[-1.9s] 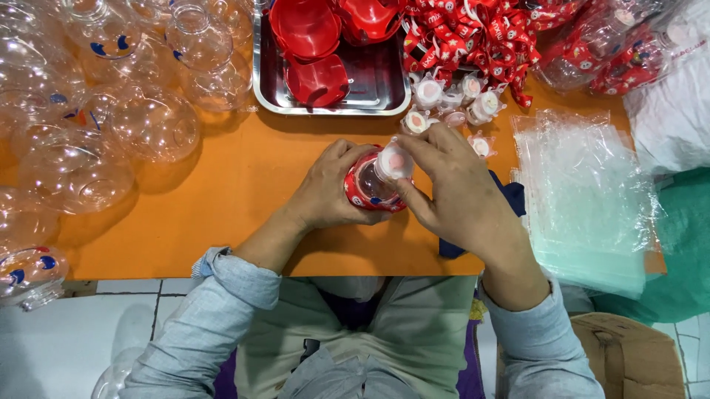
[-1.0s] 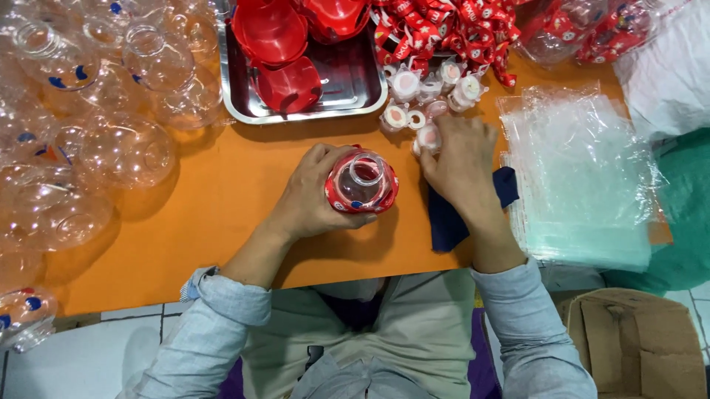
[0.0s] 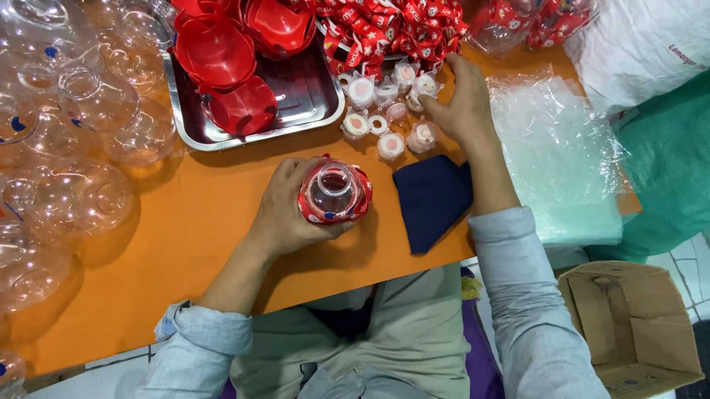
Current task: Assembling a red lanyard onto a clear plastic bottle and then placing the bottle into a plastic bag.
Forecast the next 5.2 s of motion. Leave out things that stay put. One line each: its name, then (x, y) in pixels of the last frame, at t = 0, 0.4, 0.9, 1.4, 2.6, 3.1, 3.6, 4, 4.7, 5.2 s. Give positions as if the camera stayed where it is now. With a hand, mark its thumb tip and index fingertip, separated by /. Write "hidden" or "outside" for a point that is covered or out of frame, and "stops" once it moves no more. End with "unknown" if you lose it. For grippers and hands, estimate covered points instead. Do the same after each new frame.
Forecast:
white crown-shaped cap: (423, 90) (422, 89) (365, 157) (333, 179) (348, 174) (332, 177) (334, 178) (347, 173) (330, 171) (328, 168)
left hand: (352, 226)/(332, 163) (350, 228)/(334, 164) (351, 227)/(331, 160) (350, 228)/(329, 161) (350, 229)/(328, 158) (351, 226)/(327, 159) (349, 227)/(329, 162) (344, 229)/(329, 161) (353, 223)/(327, 162) (345, 227)/(313, 160)
right hand: (422, 95)/(449, 54) (420, 82)/(424, 65) (366, 171)/(344, 136) (336, 193)/(310, 171) (327, 224)/(325, 109) (319, 196)/(342, 120) (314, 190)/(356, 115) (318, 202)/(377, 126) (360, 216)/(376, 173) (369, 212)/(382, 172)

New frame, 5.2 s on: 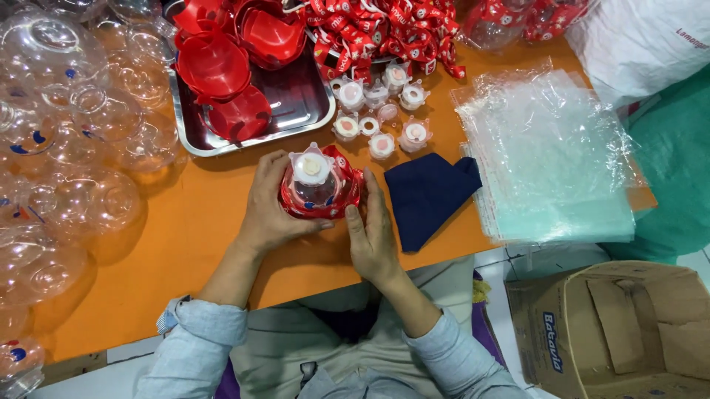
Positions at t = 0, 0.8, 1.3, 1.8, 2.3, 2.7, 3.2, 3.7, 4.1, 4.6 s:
red printed lanyard: (311, 211) (321, 229) (320, 237) (320, 237) (320, 237) (320, 237) (320, 237) (320, 237) (320, 237) (328, 228)
clear plastic bag: hidden hidden (561, 157) (549, 146) (536, 109) (483, 118) (332, 211) (153, 239) (140, 273) (140, 273)
left hand: (330, 224)/(298, 161) (275, 191)/(284, 161) (264, 184)/(277, 165) (266, 181)/(278, 166) (256, 187)/(265, 164) (225, 197)/(222, 164) (313, 312)/(312, 265) (164, 270)/(162, 271) (149, 280)/(101, 278) (315, 250)/(305, 236)
right hand: (352, 209)/(367, 171) (372, 230)/(384, 202) (495, 162)/(529, 145) (534, 152)/(531, 151) (550, 172)/(546, 158) (522, 200)/(500, 192) (416, 248)/(403, 252) (355, 248)/(355, 235) (351, 224)/(357, 186) (349, 232)/(352, 229)

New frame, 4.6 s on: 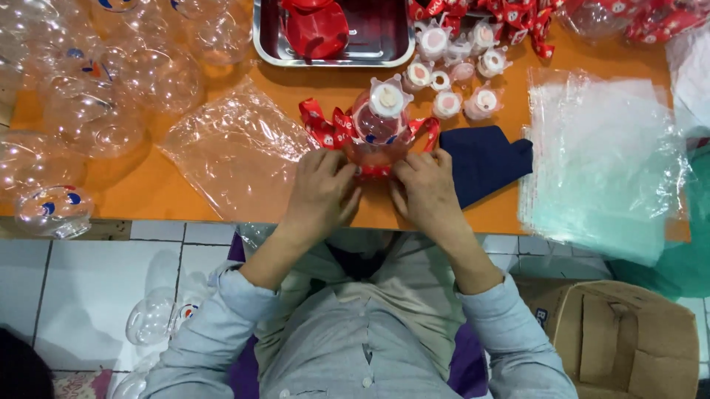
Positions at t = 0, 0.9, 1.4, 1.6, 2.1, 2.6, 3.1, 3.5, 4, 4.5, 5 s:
red printed lanyard: (375, 171) (381, 171) (381, 161) (380, 153) (377, 151) (378, 159) (387, 167) (399, 165) (408, 168) (422, 157) (398, 153)
left hand: (358, 187)/(353, 172) (360, 193)/(360, 167) (349, 176)/(358, 160) (336, 168)/(347, 143) (325, 134)/(328, 125) (362, 173)/(337, 133) (358, 179)/(345, 166) (367, 181)/(364, 178) (369, 191)/(366, 168) (421, 180)/(424, 133) (373, 170)/(372, 158)
right hand: (392, 181)/(396, 178) (411, 171)/(399, 157) (410, 159)/(413, 155) (421, 152)/(423, 144) (439, 123)/(438, 122) (436, 118)/(430, 119) (436, 118)/(430, 121) (441, 136)/(441, 142) (459, 141)/(460, 146) (441, 151)/(446, 156) (448, 144)/(453, 151)

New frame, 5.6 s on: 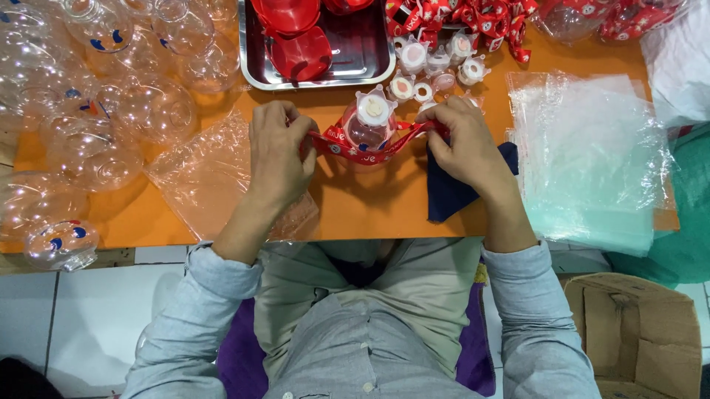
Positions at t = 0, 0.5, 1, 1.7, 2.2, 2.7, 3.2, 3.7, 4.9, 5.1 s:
clear plastic bottle: (368, 132) (368, 132) (360, 142) (363, 148) (361, 148) (361, 147) (358, 146) (370, 143) (406, 205) (406, 200)
red printed lanyard: (371, 157) (363, 156) (360, 164) (359, 172) (355, 171) (355, 169) (354, 168) (355, 141) (412, 181) (412, 177)
white crown-shaped cap: (374, 109) (374, 109) (364, 121) (369, 130) (366, 130) (365, 127) (361, 126) (396, 111) (450, 164) (450, 161)
clear plastic bag: (216, 180) (216, 180) (216, 180) (216, 180) (216, 180) (216, 180) (216, 180) (216, 180) (288, 156) (286, 156)
left hand: (309, 145)/(310, 139) (329, 113)/(340, 99) (331, 114)/(348, 101) (340, 113)/(352, 94) (343, 120)/(336, 90) (339, 116)/(338, 91) (341, 113)/(342, 87) (325, 106)/(320, 79) (350, 217)/(333, 200) (341, 226)/(329, 200)
right hand: (427, 132)/(420, 123) (392, 114)/(384, 99) (372, 116)/(368, 104) (372, 190)/(360, 104) (349, 187)/(356, 127) (344, 181)/(353, 125) (343, 183)/(346, 128) (349, 177)/(357, 130) (424, 201)/(410, 184) (423, 194)/(414, 176)

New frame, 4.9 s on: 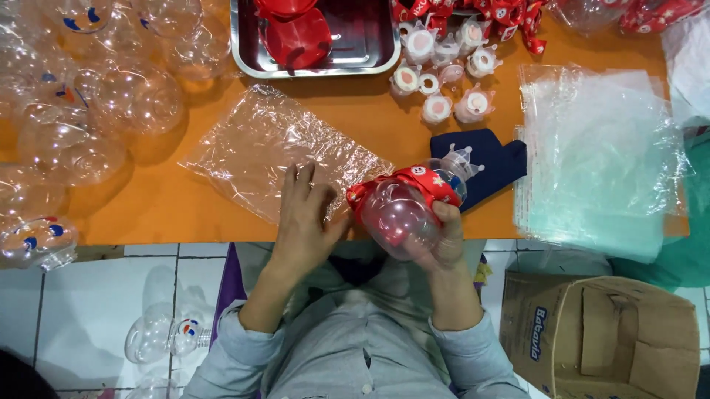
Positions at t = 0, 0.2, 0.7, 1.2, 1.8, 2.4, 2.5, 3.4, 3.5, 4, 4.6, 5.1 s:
clear plastic bottle: (410, 207) (411, 203) (393, 206) (393, 218) (375, 228) (373, 230) (373, 232) (411, 180) (412, 178) (404, 177) (400, 167) (414, 166)
red printed lanyard: (417, 181) (418, 176) (395, 184) (380, 205) (352, 224) (349, 239) (349, 240) (406, 172) (409, 170) (402, 169) (402, 163) (422, 166)
white crown-shaped cap: (460, 165) (461, 162) (443, 165) (442, 185) (406, 223) (393, 237) (391, 238) (477, 170) (481, 173) (455, 212) (449, 205) (457, 214)
clear plastic bag: (283, 153) (282, 153) (278, 144) (288, 147) (308, 143) (326, 148) (327, 148) (352, 122) (354, 121) (359, 127) (361, 119) (386, 134)
left hand: (350, 216)/(332, 198) (340, 225)/(328, 197) (334, 190)/(332, 192) (344, 200)/(343, 200) (345, 200)/(346, 205) (363, 195)/(365, 207) (365, 194)/(363, 205) (376, 230)/(359, 204) (364, 222)/(366, 218) (377, 219)/(382, 230) (377, 200)/(370, 223) (400, 231)/(396, 244)
right hand: (430, 202)/(415, 184) (429, 195)/(419, 175) (395, 207)/(392, 182) (385, 236)/(383, 181) (363, 254)/(353, 206) (349, 251)/(361, 200) (358, 257)/(361, 204) (396, 196)/(428, 156) (392, 193)/(431, 157) (370, 186)/(427, 170) (365, 194)/(442, 162) (393, 178)/(455, 168)

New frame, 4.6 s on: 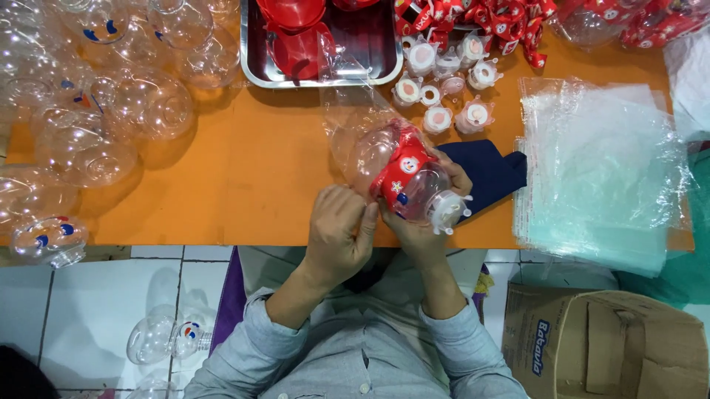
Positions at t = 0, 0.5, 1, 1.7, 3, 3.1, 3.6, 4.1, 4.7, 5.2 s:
clear plastic bottle: (399, 172) (412, 170) (407, 170) (355, 162) (348, 144) (350, 145) (352, 135) (351, 149) (355, 149) (357, 125)
red printed lanyard: (402, 167) (421, 171) (386, 160) (371, 176) (378, 153) (384, 149) (376, 136) (346, 170) (339, 167) (351, 120)
white crown-shaped cap: (447, 209) (455, 219) (439, 165) (352, 143) (344, 122) (347, 124) (351, 112) (351, 130) (358, 134) (404, 112)
clear plastic bag: (361, 124) (383, 136) (376, 168) (350, 169) (359, 151) (362, 151) (359, 140) (344, 152) (351, 153) (339, 125)
left hand: (376, 203)/(369, 226) (398, 233)/(394, 246) (398, 249)/(361, 184) (365, 199)/(336, 111) (387, 159)/(351, 94) (387, 159)/(353, 96) (379, 143)/(355, 88) (314, 141)/(293, 99) (320, 147)/(318, 141) (359, 180)/(335, 175)
right hand: (366, 197)/(440, 168) (392, 182)/(453, 173) (387, 218)/(419, 135) (444, 149)/(427, 148) (370, 124)/(370, 118) (371, 101)/(367, 115) (366, 83)/(365, 103) (337, 137)/(353, 110) (343, 174)/(343, 98) (380, 120)/(399, 96)

